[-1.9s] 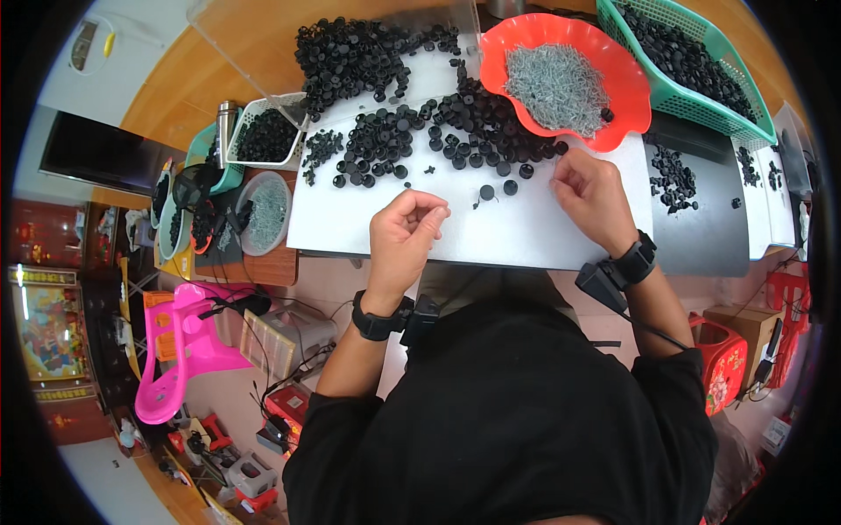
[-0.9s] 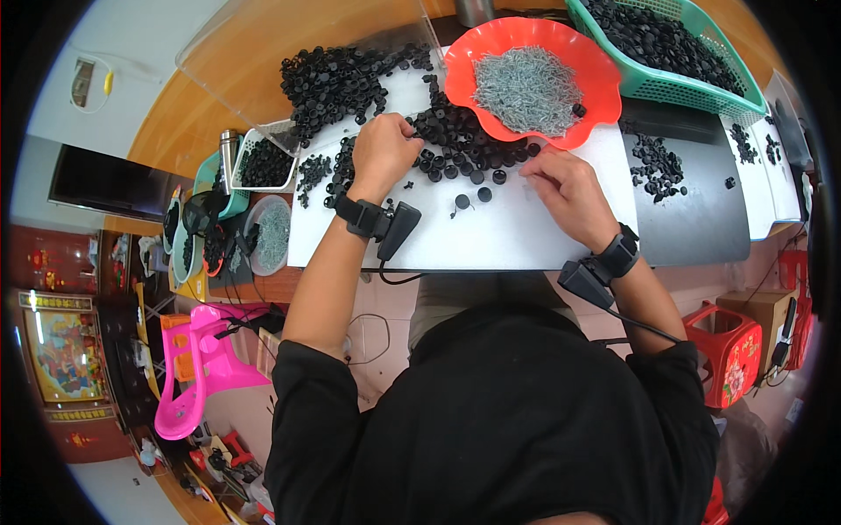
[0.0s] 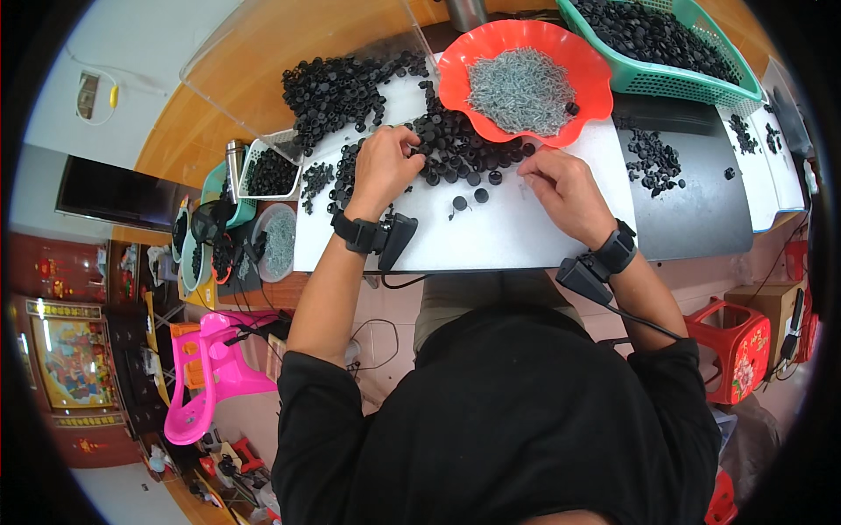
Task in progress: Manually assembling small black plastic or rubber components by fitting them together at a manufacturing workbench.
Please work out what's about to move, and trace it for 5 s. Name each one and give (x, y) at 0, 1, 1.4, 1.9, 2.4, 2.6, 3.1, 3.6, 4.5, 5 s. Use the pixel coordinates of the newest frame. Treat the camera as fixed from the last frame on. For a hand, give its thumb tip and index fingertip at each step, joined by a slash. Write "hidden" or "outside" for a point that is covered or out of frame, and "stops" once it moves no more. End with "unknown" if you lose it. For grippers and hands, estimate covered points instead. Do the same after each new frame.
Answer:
small black plastic cap: (417, 150) (447, 185) (464, 206) (470, 214) (476, 223) (490, 218) (501, 205) (473, 204) (466, 222) (461, 232)
round black plastic shell: hidden hidden hidden hidden hidden hidden (385, 193) (425, 209) (444, 222) (451, 232)
thin metal pin: hidden (490, 199) (474, 210) hidden hidden hidden hidden (464, 209) (458, 221) hidden
left hand: (418, 159)/(412, 144) (444, 198)/(448, 181) (458, 216)/(463, 201) (467, 222)/(472, 206) (478, 233)/(479, 205) (464, 243)/(454, 205) (385, 205)/(377, 192) (429, 219)/(422, 201) (436, 231)/(446, 204) (445, 241)/(448, 217)
right hand: (535, 177)/(529, 173) (504, 206)/(501, 199) (484, 216)/(487, 212) (476, 218)/(488, 216) (489, 209)/(478, 216) (501, 212)/(488, 213) (511, 203)/(501, 197) (482, 202)/(472, 197) (472, 224)/(470, 211) (467, 237)/(466, 224)

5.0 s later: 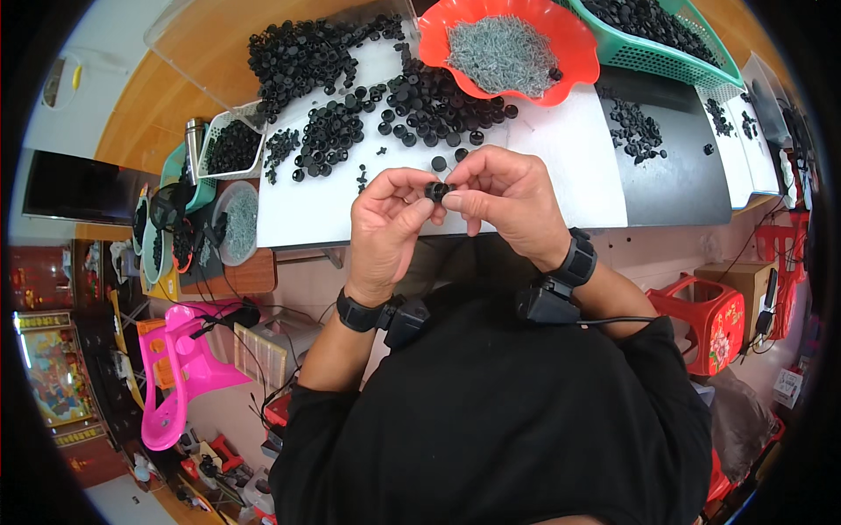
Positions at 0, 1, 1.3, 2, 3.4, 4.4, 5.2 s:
thin metal pin: hidden hidden hidden hidden hidden (500, 179) (449, 172)
left hand: (427, 202)/(429, 176) (436, 204)/(443, 184) (438, 204)/(444, 181) (433, 192)/(438, 171) (325, 196)/(321, 193) (333, 139)/(328, 127) (439, 173)/(441, 157)
right hand: (452, 197)/(450, 183) (461, 200)/(460, 195) (459, 197)/(462, 190) (451, 187)/(458, 180) (518, 158)/(520, 152) (505, 185)/(502, 177) (464, 172)/(463, 161)

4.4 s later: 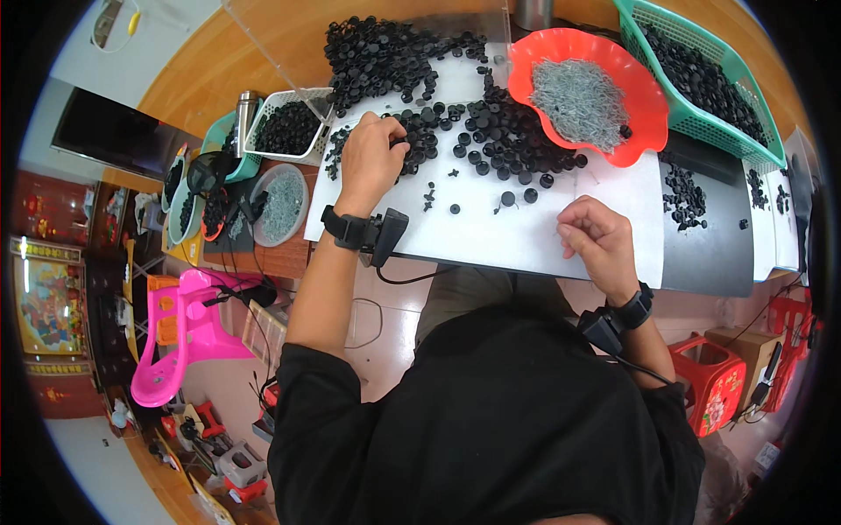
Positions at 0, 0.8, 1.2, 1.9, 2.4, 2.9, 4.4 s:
small black plastic cap: hidden (514, 204) (508, 210) (514, 213) (489, 217) (500, 217) (534, 213)
thin metal pin: (559, 223) (527, 214) (528, 211) hidden hidden (504, 227) hidden
left hand: (402, 147)/(398, 134) (513, 211)/(517, 196) (501, 223)/(511, 204) (508, 222)/(516, 206) (518, 218)/(533, 214) (465, 170)/(524, 179) (522, 213)/(527, 211)
right hand: (562, 229)/(561, 221) (539, 216)/(542, 208) (537, 217)/(544, 211) (521, 228)/(535, 218) (533, 222)/(532, 211) (548, 213)/(547, 199) (543, 227)/(543, 205)

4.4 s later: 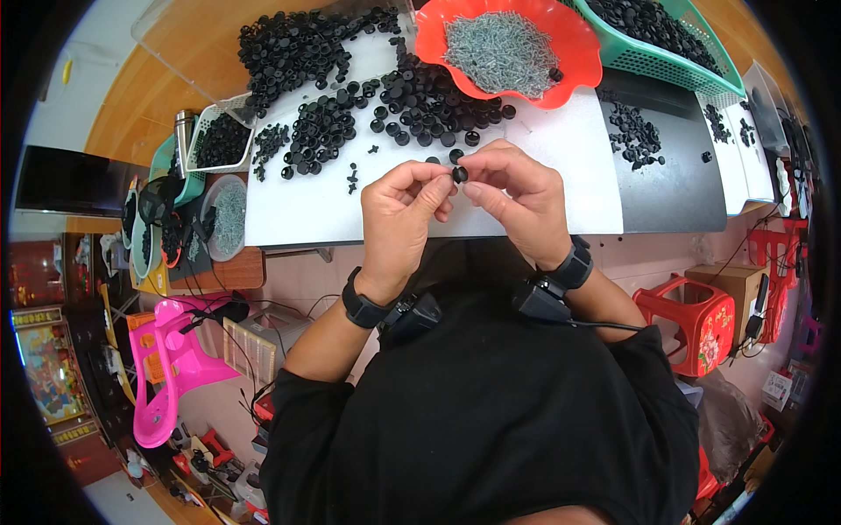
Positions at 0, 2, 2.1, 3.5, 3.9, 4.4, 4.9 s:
small black plastic cap: (459, 175) (469, 189) (469, 189) (474, 182) (472, 180) (463, 172) (453, 168)
round black plastic shell: (432, 161) (452, 186) (453, 186) (467, 180) (466, 178) (457, 170) (449, 166)
left hand: (446, 177)/(452, 174) (448, 201)/(452, 168) (448, 201)/(453, 168) (465, 191)/(467, 167) (466, 187)/(470, 169) (458, 180)/(460, 160) (445, 174)/(448, 157)
right hand: (471, 188)/(467, 165) (478, 202)/(471, 182) (477, 201)/(471, 181) (487, 185)/(486, 181) (483, 182)/(483, 181) (470, 174)/(474, 169) (457, 170)/(466, 163)

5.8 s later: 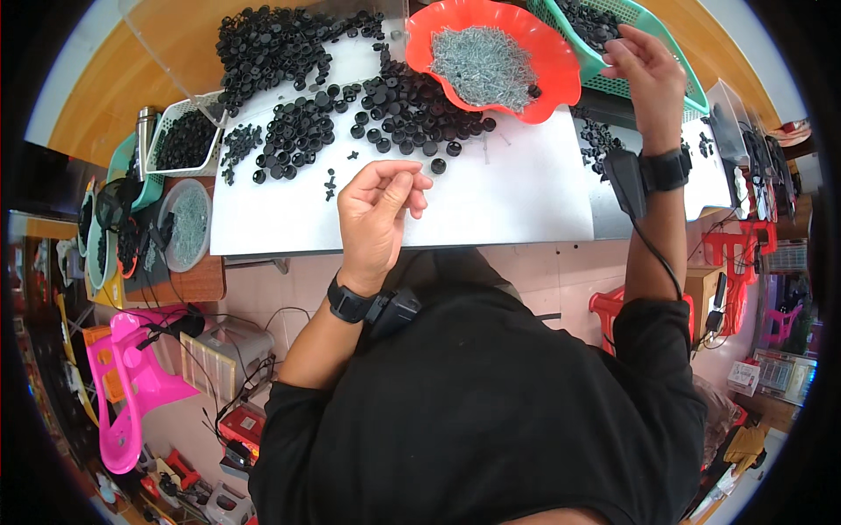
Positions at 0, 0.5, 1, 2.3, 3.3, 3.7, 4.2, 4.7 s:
left hand: (403, 176)/(416, 165) (383, 182)/(393, 173) (348, 155)/(350, 150) (357, 124)/(355, 117) (372, 100)/(361, 91) (433, 202)/(429, 186) (438, 217)/(429, 200) (440, 215)/(430, 198)
right hand: (614, 43)/(610, 32) (495, 165)/(493, 158) (484, 173)/(480, 178) (475, 194)/(476, 196) (476, 189)/(475, 192) (464, 191)/(458, 193) (444, 200)/(443, 203) (448, 198)/(446, 201)

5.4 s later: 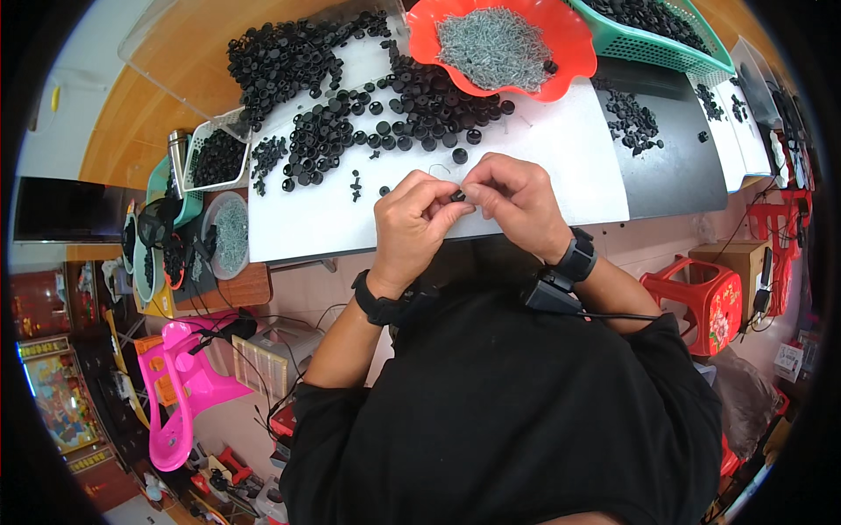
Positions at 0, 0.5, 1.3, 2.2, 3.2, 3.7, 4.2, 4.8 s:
small black plastic cap: (457, 197) (465, 189) (498, 171) (482, 155) (461, 169) (449, 177) (455, 178) (456, 180)
round black plastic shell: (459, 155) (459, 155) (459, 155) (455, 160) (440, 172) (442, 178) stops
thin metal pin: (468, 188) (473, 189) (492, 178) (471, 151) (454, 163) hidden hidden hidden
left hand: (467, 206)/(454, 191) (471, 199)/(467, 185) (454, 184)/(452, 150) (458, 171)/(454, 151) (428, 180)/(436, 158) (433, 184)/(439, 161) (438, 185)/(439, 164) (442, 183)/(444, 164)
right hand: (470, 191)/(472, 191) (481, 186)/(479, 173) (503, 180)/(499, 162) (493, 157)/(479, 151) (468, 171)/(464, 164) (464, 179)/(460, 169) (470, 177)/(467, 172) (469, 183)/(464, 177)

